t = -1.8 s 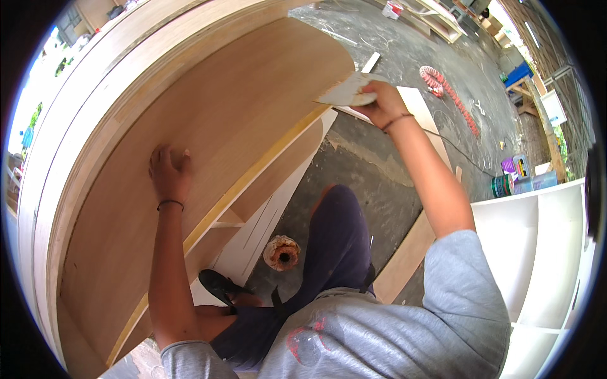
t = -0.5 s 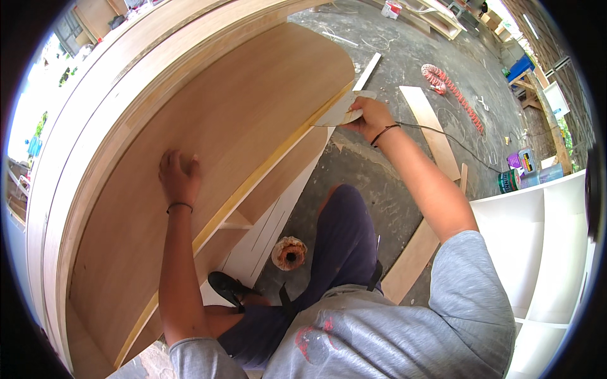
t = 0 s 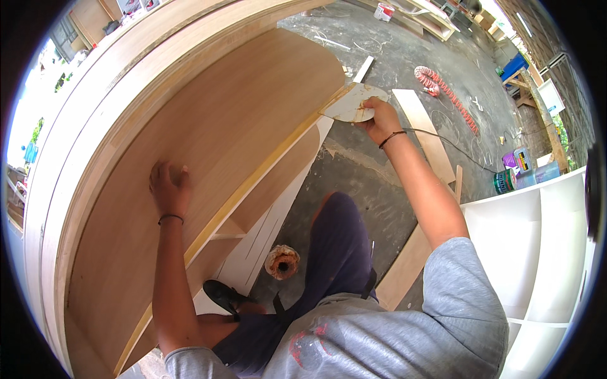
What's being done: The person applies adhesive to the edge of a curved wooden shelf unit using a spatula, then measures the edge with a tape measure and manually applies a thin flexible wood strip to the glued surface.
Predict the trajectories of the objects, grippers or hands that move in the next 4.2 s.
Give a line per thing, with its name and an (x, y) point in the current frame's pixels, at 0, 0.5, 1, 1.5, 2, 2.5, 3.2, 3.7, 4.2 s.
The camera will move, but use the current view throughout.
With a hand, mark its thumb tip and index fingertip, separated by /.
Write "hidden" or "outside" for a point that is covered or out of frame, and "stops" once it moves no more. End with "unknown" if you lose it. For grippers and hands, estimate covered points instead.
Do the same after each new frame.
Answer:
white glue spatula: (351, 103) (352, 89) (348, 95) (343, 104) (339, 110) (333, 119) (317, 127) (315, 131) (306, 140)
right hand: (364, 101)/(359, 97) (366, 90)/(361, 86) (361, 87)/(356, 84) (357, 98)/(350, 96) (352, 105)/(346, 100) (346, 114)/(339, 108) (328, 122)/(322, 115) (325, 127)/(319, 119) (314, 137)/(310, 129)

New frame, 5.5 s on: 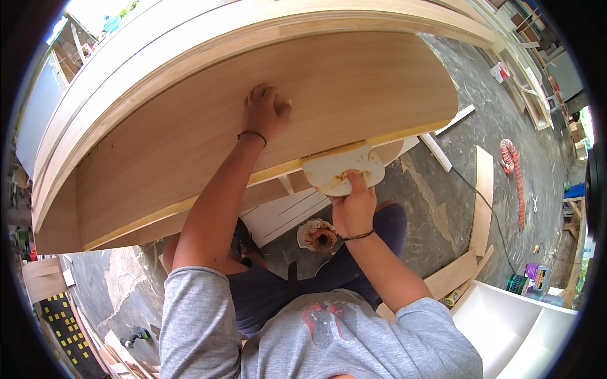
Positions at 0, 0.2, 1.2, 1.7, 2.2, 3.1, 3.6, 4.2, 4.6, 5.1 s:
white glue spatula: (342, 169) (374, 154) (390, 202) (355, 215) (326, 238) (368, 222) (367, 231) (384, 199) (381, 200) (424, 188)
crusted glue bottle: (317, 236) (317, 236) (317, 236) (317, 236) (317, 236) (317, 236) (328, 229) (339, 206) (344, 201) (341, 197)
left hand: (287, 103)/(276, 92) (280, 100)/(273, 94) (299, 155)/(308, 147) (205, 149)/(197, 131) (211, 143)/(202, 126) (269, 226)/(268, 201) (327, 245)/(317, 210) (337, 229)/(324, 195) (344, 227)/(327, 188) (347, 221)/(330, 184)
right hand: (351, 170)/(352, 160) (388, 165)/(389, 148) (410, 205)/(406, 190) (385, 210)/(379, 203) (349, 225)/(344, 221) (381, 239)/(372, 220) (383, 241)/(370, 231) (401, 210)/(393, 200) (403, 212)/(387, 201) (434, 213)/(425, 189)

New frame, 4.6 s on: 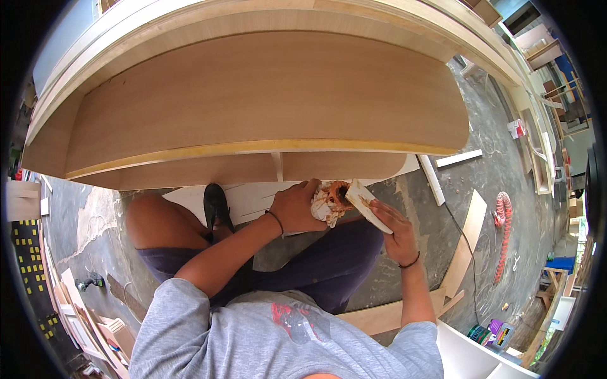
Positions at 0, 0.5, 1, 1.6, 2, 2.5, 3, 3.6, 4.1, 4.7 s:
white glue spatula: (367, 206) (414, 205) (368, 202) (479, 247) (454, 261) (439, 291) (423, 304) (451, 283) stops
crusted glue bottle: (330, 201) (328, 196) (387, 215) (450, 235) (421, 272) stops
left hand: (323, 225)/(317, 182) (327, 220)/(321, 178) (346, 226)/(349, 189) (432, 249)/(454, 207) (332, 120)/(312, 95) (264, 108)/(257, 86) (247, 107)/(244, 86) (250, 106)/(246, 86) (255, 107)/(251, 86) (249, 102)/(243, 81)
right hand: (386, 226)/(373, 209) (417, 234)/(415, 207) (377, 238)/(391, 213) (434, 244)/(462, 232) (436, 255)/(454, 256) (425, 276)/(433, 282) (400, 290)/(409, 297) (403, 180)/(424, 168) (401, 160)/(422, 143) (414, 177)/(421, 158)

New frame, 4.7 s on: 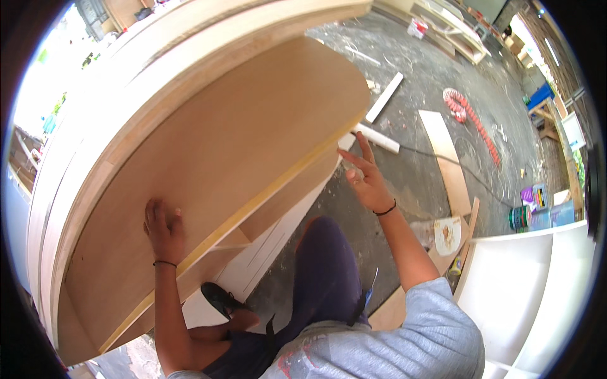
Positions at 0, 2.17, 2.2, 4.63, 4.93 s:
thin wood edging strip: hidden (133, 62) (135, 57) (21, 165) (174, 159)
right hand: (343, 175)/(341, 148) (210, 10)/(210, 13) (202, 14)/(202, 16) unknown

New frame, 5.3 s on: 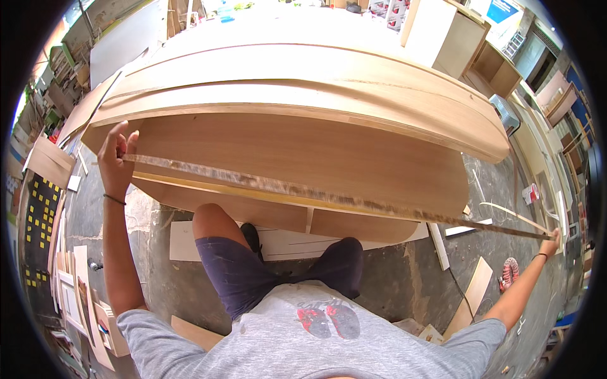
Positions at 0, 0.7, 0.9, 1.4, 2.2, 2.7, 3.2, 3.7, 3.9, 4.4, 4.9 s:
thin wood edging strip: (322, 196) (368, 257) (410, 267) (425, 303) (295, 240) (300, 260) (303, 255) (290, 206) (294, 170) (284, 195) (287, 190)
wider wood edging strip: (303, 86) (303, 86) (303, 86) (346, 126) (244, 208) (268, 235) (276, 227) (299, 147) (324, 85) (316, 76) (305, 62)
left hand: (134, 138)/(126, 127) (145, 179)/(142, 171) (167, 177)/(164, 170) (186, 172)/(186, 157) (199, 186)/(206, 165) (182, 184)/(183, 176) (186, 169)/(187, 168) (203, 128)/(208, 143) (204, 101)/(208, 121) (202, 133)/(204, 128) (204, 151)/(204, 143)
right hand: (560, 227)/(561, 227) (532, 248)/(531, 244) (572, 250)/(574, 241) unknown

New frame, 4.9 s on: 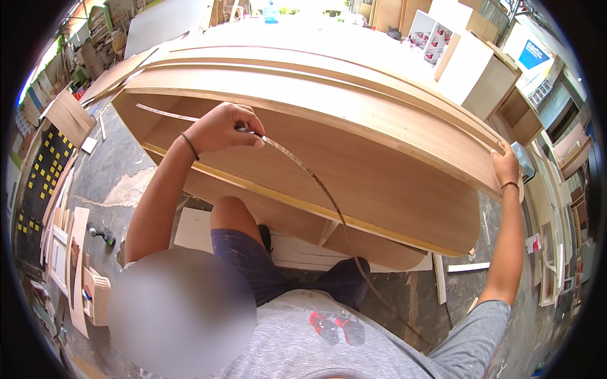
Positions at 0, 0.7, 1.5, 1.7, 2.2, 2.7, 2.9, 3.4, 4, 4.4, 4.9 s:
thin wood edging strip: (332, 201) (315, 187) (283, 183) (281, 184) (284, 180) (296, 184) (287, 195) (280, 176) (283, 173) stops
wider wood edging strip: (351, 81) (336, 62) (300, 61) (296, 66) (305, 58) (331, 53) (337, 57) (310, 49) (308, 48) (296, 39) (293, 70)
left hand: (257, 145)/(258, 137) (250, 145)/(250, 141) (243, 155)/(243, 149) (241, 156)/(241, 150) (245, 156)/(244, 150) (246, 156)/(247, 149) (231, 163)/(233, 155) (241, 159)/(244, 141) (245, 158)/(250, 137) stops
right hand: (492, 150)/(500, 141) (463, 136)/(469, 123) (453, 117)/(450, 109) (456, 108)/(457, 105) (466, 105)/(468, 105) (473, 112)/(465, 101) (469, 96)/(462, 86) (480, 97)/(474, 79) (455, 98)/(440, 81) (450, 95)/(440, 85) (449, 104)/(437, 93)

